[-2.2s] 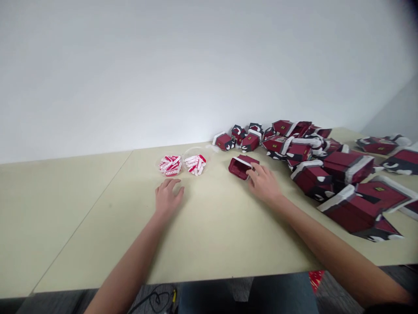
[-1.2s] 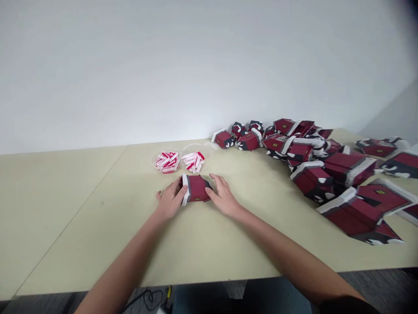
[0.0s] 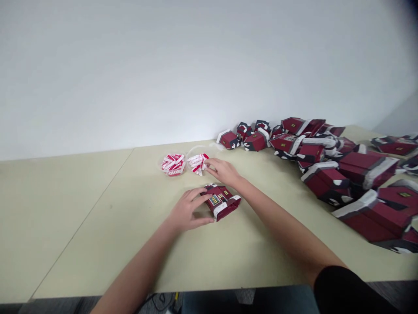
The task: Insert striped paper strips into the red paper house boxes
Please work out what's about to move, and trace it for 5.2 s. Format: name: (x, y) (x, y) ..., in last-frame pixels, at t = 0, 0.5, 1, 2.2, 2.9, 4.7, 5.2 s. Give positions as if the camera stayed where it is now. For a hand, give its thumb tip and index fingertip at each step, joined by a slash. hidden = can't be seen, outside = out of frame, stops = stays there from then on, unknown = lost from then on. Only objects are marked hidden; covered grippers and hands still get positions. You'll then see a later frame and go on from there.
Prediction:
red paper house box: (220, 201) (218, 205) (217, 216) (238, 207) (241, 221) (218, 223) (147, 206)
red and white striped paper strip: (204, 166) (217, 192) (216, 197) (220, 193) (218, 194) (217, 200) (173, 193)
left hand: (212, 221)/(211, 196) (206, 202)/(208, 197) (212, 197)/(212, 196) (216, 193)/(213, 193) (213, 196)/(212, 193) (90, 225)/(93, 211) (173, 214)/(175, 201)
right hand: (206, 169)/(204, 165) (221, 194)/(225, 191) (219, 191)/(220, 187) (225, 193)/(222, 192) (224, 193)/(222, 194) (239, 229)/(237, 207) unknown

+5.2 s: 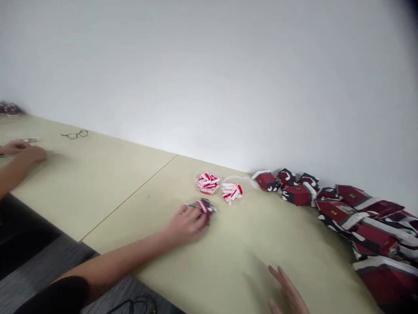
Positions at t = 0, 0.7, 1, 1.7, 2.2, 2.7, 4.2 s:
red paper house box: (203, 212) (100, 158) hidden hidden hidden hidden hidden
red paper house box: hidden outside outside (260, 254) (247, 239) (236, 232) (238, 237)
left hand: (199, 226)/(202, 215) (209, 230)/(210, 220) (238, 236)/(236, 232) (250, 223)/(248, 218) (241, 238)/(244, 225) (232, 230)/(236, 219) (230, 226)/(226, 224)

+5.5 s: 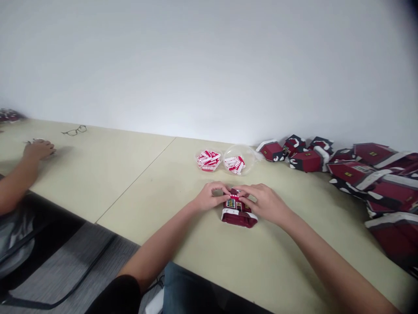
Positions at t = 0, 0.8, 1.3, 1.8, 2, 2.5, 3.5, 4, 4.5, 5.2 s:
clear plastic bowl of striped strips: (208, 160) (208, 160) (208, 160) (207, 159) (215, 163) (227, 164) stops
clear plastic bowl: (236, 160) (236, 160) (239, 159) (239, 151) (239, 149) (234, 146) (240, 146) (187, 146) (189, 167) (207, 142)
bunch of striped paper strips: (234, 164) (234, 164) (236, 163) (236, 158) (237, 156) (231, 159) hidden hidden hidden hidden
left hand: (232, 197)/(229, 197) (229, 197)/(226, 198) (225, 193)/(223, 191) (201, 158)/(193, 157) (211, 163)/(203, 159) (221, 157)/(216, 149) (226, 146)/(221, 141) (175, 148)/(173, 144) (179, 163)/(178, 161) (246, 190)/(240, 174)
right hand: (242, 196)/(232, 190) (242, 179)/(240, 167) (253, 158)/(264, 146) (254, 154)/(257, 147) (255, 149)/(256, 140) (246, 149)/(241, 139) (257, 140)/(259, 128) (261, 134)/(265, 128) (254, 143)/(255, 139) (243, 164)/(242, 161)

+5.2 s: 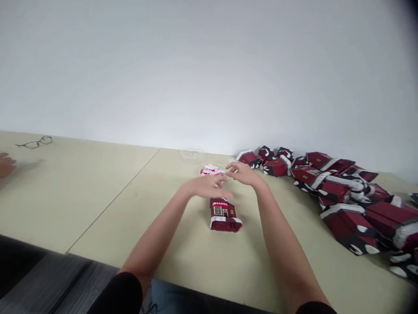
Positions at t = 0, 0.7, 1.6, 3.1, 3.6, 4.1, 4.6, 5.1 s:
red paper house box: (224, 215) hidden (114, 165) hidden hidden hidden hidden hidden
red paper house box: (349, 229) (330, 201) (241, 220) (218, 203) (222, 205) (223, 206) (221, 209) (221, 210)
red and white striped paper strip: hidden hidden hidden (230, 190) (223, 202) (222, 205) (220, 207) (220, 209)
right hand: (227, 173)/(226, 171) (313, 199)/(320, 194) (248, 200)/(244, 203) (235, 183)/(232, 186) (228, 199)/(226, 201) (228, 201)/(228, 204) (225, 206)/(226, 208) (226, 210)/(228, 209)

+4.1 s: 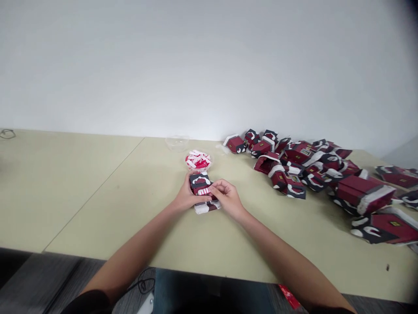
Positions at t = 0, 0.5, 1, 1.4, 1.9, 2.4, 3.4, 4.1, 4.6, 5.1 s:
red paper house box: (204, 192) (200, 195) (199, 196) (202, 196) (204, 194) (206, 195) (59, 157) hidden hidden hidden
red paper house box: (287, 182) (287, 182) (287, 182) (287, 182) (287, 182) (287, 182) (287, 182) (287, 178) (252, 192) (230, 192)
red and white striped paper strip: hidden hidden hidden hidden hidden hidden hidden hidden (197, 171) (200, 179)
left hand: (209, 201)/(198, 172) (209, 199)/(202, 178) (210, 204)/(203, 179) (209, 209)/(204, 177) (207, 197)/(203, 179) (207, 198)/(202, 179) unknown
right hand: (209, 187)/(211, 189) (208, 192)/(210, 193) (209, 196)/(211, 195) (210, 197)/(210, 194) (213, 192)/(209, 193) (208, 194)/(212, 178) (238, 178)/(237, 173) (281, 188)/(302, 175) (266, 197)/(265, 173) (234, 187)/(232, 183)

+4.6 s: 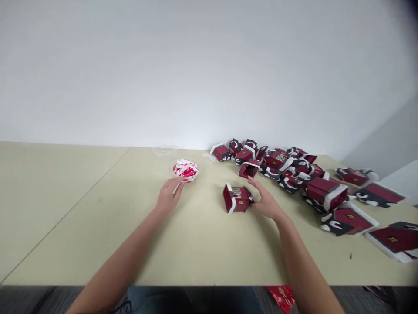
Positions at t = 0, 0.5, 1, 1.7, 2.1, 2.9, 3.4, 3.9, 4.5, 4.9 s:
red paper house box: (238, 198) (217, 199) (205, 207) (203, 209) (203, 206) (208, 204) (207, 203) (207, 202) (208, 204) (203, 199)
red and white striped paper strip: (185, 180) (188, 188) (194, 195) (198, 195) (201, 199) (207, 192) (204, 192) (205, 192) (205, 194) hidden
left hand: (183, 185)/(184, 180) (186, 187)/(188, 186) (193, 195)/(196, 192) (197, 196)/(202, 196) (199, 198)/(203, 201) (201, 198)/(202, 190) (200, 199)/(203, 189) (199, 198)/(202, 190) (201, 198)/(201, 194) (209, 205)/(197, 191)
right hand: (250, 202)/(248, 179) (221, 194)/(218, 190) (199, 199)/(198, 197) (203, 203)/(202, 193) (208, 201)/(199, 197) (213, 194)/(210, 193) (210, 193)/(207, 193) (212, 194)/(207, 194) (218, 195)/(207, 194) (228, 190)/(222, 183)

